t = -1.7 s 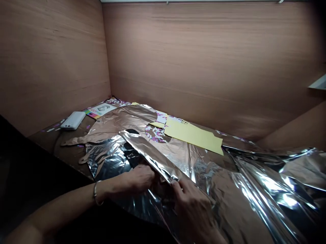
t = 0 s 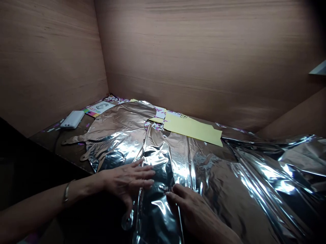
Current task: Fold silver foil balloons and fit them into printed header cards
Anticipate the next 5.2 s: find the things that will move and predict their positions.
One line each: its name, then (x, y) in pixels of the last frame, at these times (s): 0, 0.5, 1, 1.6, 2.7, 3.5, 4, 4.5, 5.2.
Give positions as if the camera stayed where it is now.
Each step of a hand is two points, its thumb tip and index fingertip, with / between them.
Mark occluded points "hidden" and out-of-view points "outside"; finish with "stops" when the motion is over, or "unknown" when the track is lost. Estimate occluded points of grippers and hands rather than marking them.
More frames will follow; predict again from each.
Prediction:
silver foil balloon: (159, 190) (157, 183) (156, 159) (153, 160) (161, 164) (166, 165) (162, 164) (164, 164) (164, 167)
left hand: (135, 214)/(157, 183) (136, 205)/(149, 197) (146, 154)/(140, 164) (149, 164)/(148, 149) (153, 163)/(150, 173) (171, 178)/(171, 159) (171, 191)/(177, 164) unknown
right hand: (179, 201)/(169, 205) (181, 208)/(162, 207) (171, 162)/(173, 174) (164, 169)/(157, 160) (176, 182)/(170, 186) (172, 165)/(174, 171) (165, 152)/(161, 148) (159, 145)/(159, 143) (166, 155)/(167, 155)

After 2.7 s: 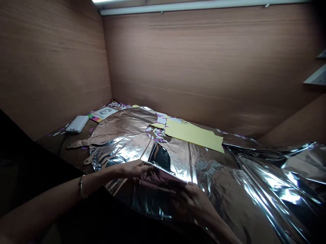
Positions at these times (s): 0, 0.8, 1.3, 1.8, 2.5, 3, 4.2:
silver foil balloon: (162, 169) (167, 170) (163, 170) (165, 169) (165, 172) (161, 185) (163, 185)
left hand: (154, 168)/(151, 178) (172, 183)/(172, 165) (172, 196)/(178, 169) unknown
right hand: (177, 187)/(171, 191) (174, 170)/(175, 177) (166, 157)/(162, 154) (161, 150)/(160, 148) (167, 160)/(168, 160) (161, 210)/(163, 213) (160, 148)/(158, 144)

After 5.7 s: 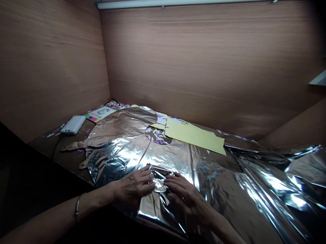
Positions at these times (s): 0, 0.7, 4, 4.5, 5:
silver foil balloon: (160, 200) (167, 171) hidden (157, 174) (160, 173)
printed header card with rainbow stripe: hidden hidden outside (38, 242) (93, 193)
left hand: (149, 195)/(158, 189) (159, 165)/(155, 164) (35, 237)/(30, 238) unknown
right hand: (172, 197)/(162, 186) (179, 175)/(179, 183) unknown

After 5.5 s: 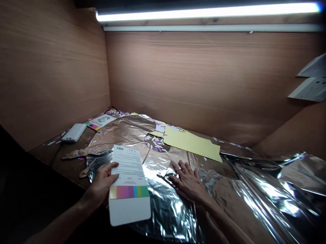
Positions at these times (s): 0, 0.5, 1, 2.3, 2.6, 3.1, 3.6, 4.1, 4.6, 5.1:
silver foil balloon: (178, 178) (194, 182) hidden (194, 178) (195, 181) (196, 184) (203, 202) (206, 200) (210, 203) (210, 204)
printed header card with rainbow stripe: (128, 184) (162, 185) (158, 182) (154, 176) (155, 178) (158, 182) (159, 185) (161, 185) (163, 188) (163, 190)
left hand: (124, 174)/(119, 162) (168, 176)/(167, 168) (173, 184)/(169, 169) (171, 181)/(169, 166) unknown
right hand: (171, 177)/(173, 164) (188, 177)/(190, 165) unknown

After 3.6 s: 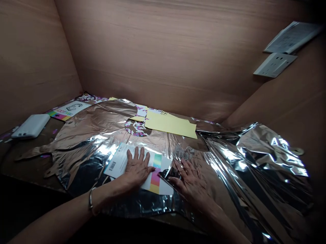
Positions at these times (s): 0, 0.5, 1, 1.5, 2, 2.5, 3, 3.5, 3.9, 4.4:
silver foil balloon: (178, 176) (180, 174) (183, 176) (184, 177) (184, 176) (185, 176) (183, 178) (167, 176) hidden hidden
left hand: (153, 166)/(148, 153) (161, 186)/(162, 176) (165, 191)/(160, 179) (167, 194)/(161, 180) (170, 197)/(160, 181) (171, 199)/(158, 186) (170, 199)/(160, 187) (171, 198)/(168, 191) (139, 151)/(137, 145) (132, 171)/(130, 152)
right hand: (171, 178)/(175, 163) (173, 178)/(175, 161) (177, 179)/(177, 163) (177, 180)/(177, 163) (177, 179)/(177, 163) (176, 179)/(177, 163) (173, 182)/(171, 166) (155, 179)/(151, 165) (160, 169)/(154, 159) (153, 171)/(151, 152)

